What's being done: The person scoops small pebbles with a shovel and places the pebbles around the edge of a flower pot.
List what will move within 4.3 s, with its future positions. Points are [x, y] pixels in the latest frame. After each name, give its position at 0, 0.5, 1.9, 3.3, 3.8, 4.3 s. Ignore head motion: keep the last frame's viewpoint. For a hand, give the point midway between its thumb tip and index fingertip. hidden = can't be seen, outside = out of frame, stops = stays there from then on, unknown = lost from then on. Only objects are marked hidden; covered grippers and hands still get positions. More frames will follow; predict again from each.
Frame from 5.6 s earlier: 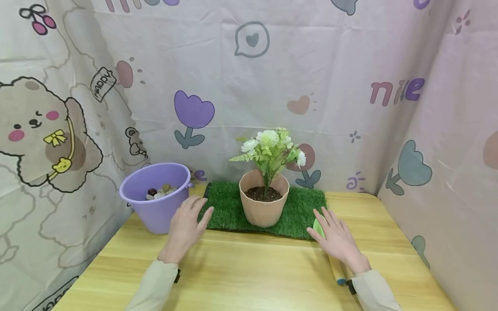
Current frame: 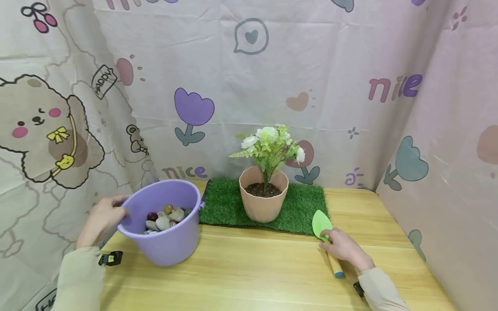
purple bucket of pebbles: [163, 223] [175, 226] [209, 229] [241, 237] [253, 239] [256, 239]
green shovel with wooden handle: [327, 240] [327, 240] [326, 240] [329, 234] [326, 224] [323, 219]
left hand: [120, 208] [138, 205] [175, 200] [204, 211] [214, 213] [218, 213]
right hand: [316, 243] [317, 240] [321, 248] [326, 241] [325, 229] [320, 225]

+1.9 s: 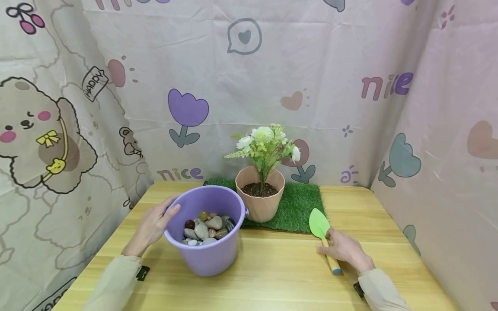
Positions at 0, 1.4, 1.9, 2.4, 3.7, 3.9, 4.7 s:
purple bucket of pebbles: [206, 231] [239, 237] [250, 239] [254, 240] stops
green shovel with wooden handle: [324, 238] [326, 232] [323, 222] [320, 217] [282, 213] [279, 216] [282, 229]
left hand: [170, 203] [201, 212] [211, 214] [215, 215] stops
right hand: [319, 246] [324, 239] [322, 228] [317, 223] [284, 221] [282, 224] [284, 235]

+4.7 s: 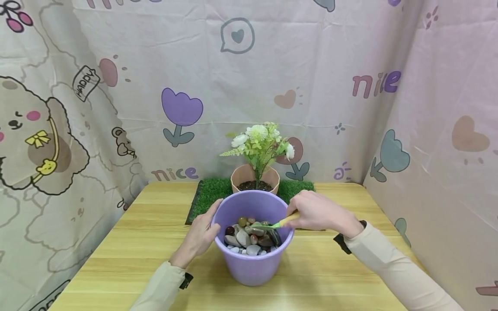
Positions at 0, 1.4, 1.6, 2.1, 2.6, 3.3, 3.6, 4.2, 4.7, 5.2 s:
green shovel with wooden handle: [278, 225] [272, 223] [272, 222] [274, 212] [273, 211] [272, 210] [273, 210] [272, 210] [273, 205] [274, 196]
gray-beige pebble: hidden [261, 217] [258, 216] [251, 206] [250, 205] [248, 202] [248, 202] [247, 202] [247, 198] [249, 187]
right hand: [280, 230] [277, 227] [276, 226] [274, 217] [274, 216] [276, 215] [276, 215] [275, 216] [277, 210] [279, 201]

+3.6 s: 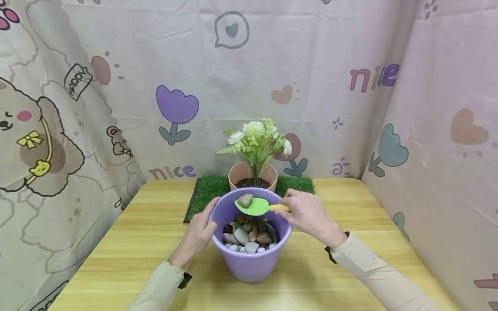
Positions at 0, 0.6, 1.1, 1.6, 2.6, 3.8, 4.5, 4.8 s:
green shovel with wooden handle: [270, 207] [270, 207] [271, 203] [271, 194] [267, 181] [259, 182] stops
gray-beige pebble: [245, 200] [245, 200] [244, 196] [245, 185] [245, 175] [241, 180] stops
right hand: [273, 213] [273, 213] [275, 208] [276, 198] [269, 184] [260, 185] stops

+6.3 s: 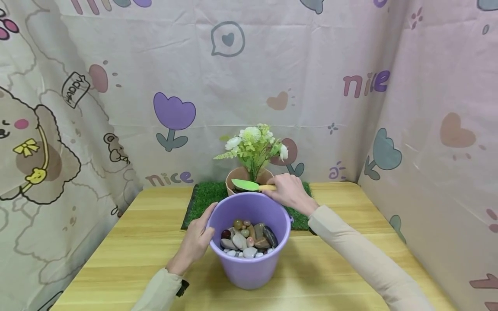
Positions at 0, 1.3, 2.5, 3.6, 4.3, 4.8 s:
green shovel with wooden handle: [260, 187] [263, 208] [265, 226] [259, 221] [261, 209] [261, 206]
bunch of small brownish pebbles: hidden hidden hidden [244, 221] [237, 210] [235, 208]
right hand: [261, 192] [268, 214] [268, 226] [263, 222] [263, 209] [264, 205]

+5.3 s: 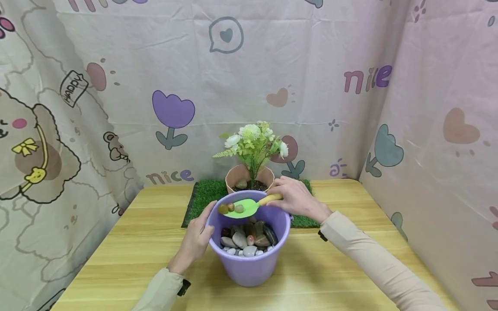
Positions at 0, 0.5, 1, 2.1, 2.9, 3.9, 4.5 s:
green shovel with wooden handle: [258, 204] [257, 205] [257, 204] [266, 200] [266, 200] [270, 186] [264, 181]
bunch of small brownish pebbles: [230, 208] [229, 208] [230, 207] [240, 199] [243, 199] [248, 184] [245, 180]
right hand: [262, 203] [261, 204] [261, 203] [271, 200] [271, 201] [275, 187] [267, 182]

